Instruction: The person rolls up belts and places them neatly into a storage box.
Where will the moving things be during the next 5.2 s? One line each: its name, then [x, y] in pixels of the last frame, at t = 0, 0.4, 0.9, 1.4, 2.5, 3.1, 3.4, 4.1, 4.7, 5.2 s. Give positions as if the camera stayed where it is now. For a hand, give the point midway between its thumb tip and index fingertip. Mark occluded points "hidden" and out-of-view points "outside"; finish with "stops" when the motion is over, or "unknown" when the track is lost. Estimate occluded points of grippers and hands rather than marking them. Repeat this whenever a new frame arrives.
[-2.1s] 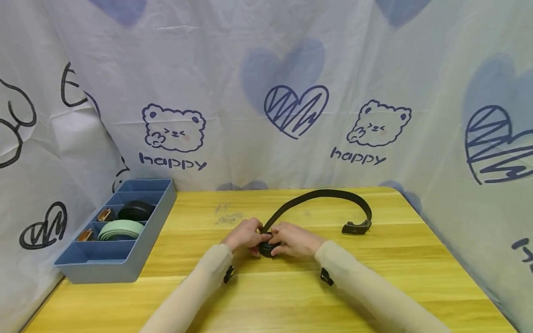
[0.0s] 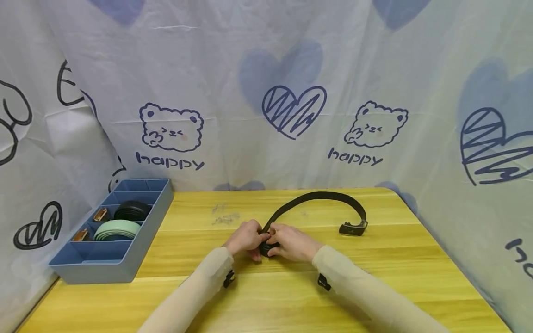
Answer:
black belt with metal buckle: [291, 204] [291, 205] [290, 205] [289, 206] [289, 211] [287, 208] [286, 210] [284, 214] [284, 213] [283, 217]

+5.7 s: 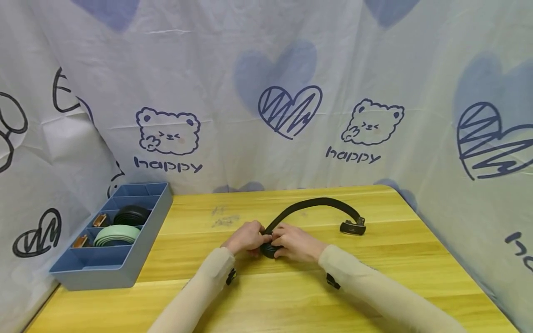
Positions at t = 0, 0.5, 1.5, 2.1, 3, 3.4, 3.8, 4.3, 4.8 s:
black belt with metal buckle: [281, 216] [280, 219] [278, 219] [276, 220] [274, 221] [273, 220] [272, 223] [268, 244] [267, 245]

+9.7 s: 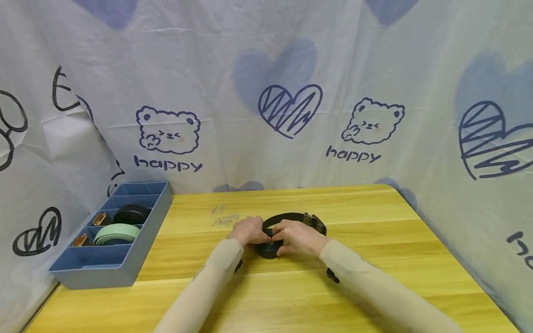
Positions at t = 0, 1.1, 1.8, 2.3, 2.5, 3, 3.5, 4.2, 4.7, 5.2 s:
black belt with metal buckle: [268, 247] [268, 247] [268, 249] [267, 247] [268, 246] [269, 242] [271, 240] [280, 227] [280, 228] [271, 223]
left hand: [264, 234] [266, 233] [266, 235] [265, 231] [263, 230] [267, 229] [266, 228] [275, 220] [281, 213] [277, 215]
right hand: [272, 245] [272, 247] [269, 249] [269, 245] [268, 243] [271, 241] [270, 239] [279, 229] [280, 227] [273, 226]

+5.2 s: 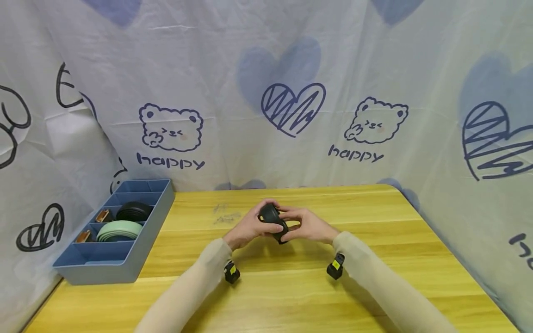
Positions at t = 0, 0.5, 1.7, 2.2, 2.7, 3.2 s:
black belt with metal buckle: [273, 222] [264, 217] [149, 222] [99, 234] [98, 244] [107, 245]
left hand: [279, 213] [272, 214] [165, 214] [114, 221] [112, 233] [116, 236]
right hand: [275, 225] [272, 220] [320, 211] [320, 209] [318, 212] [318, 215]

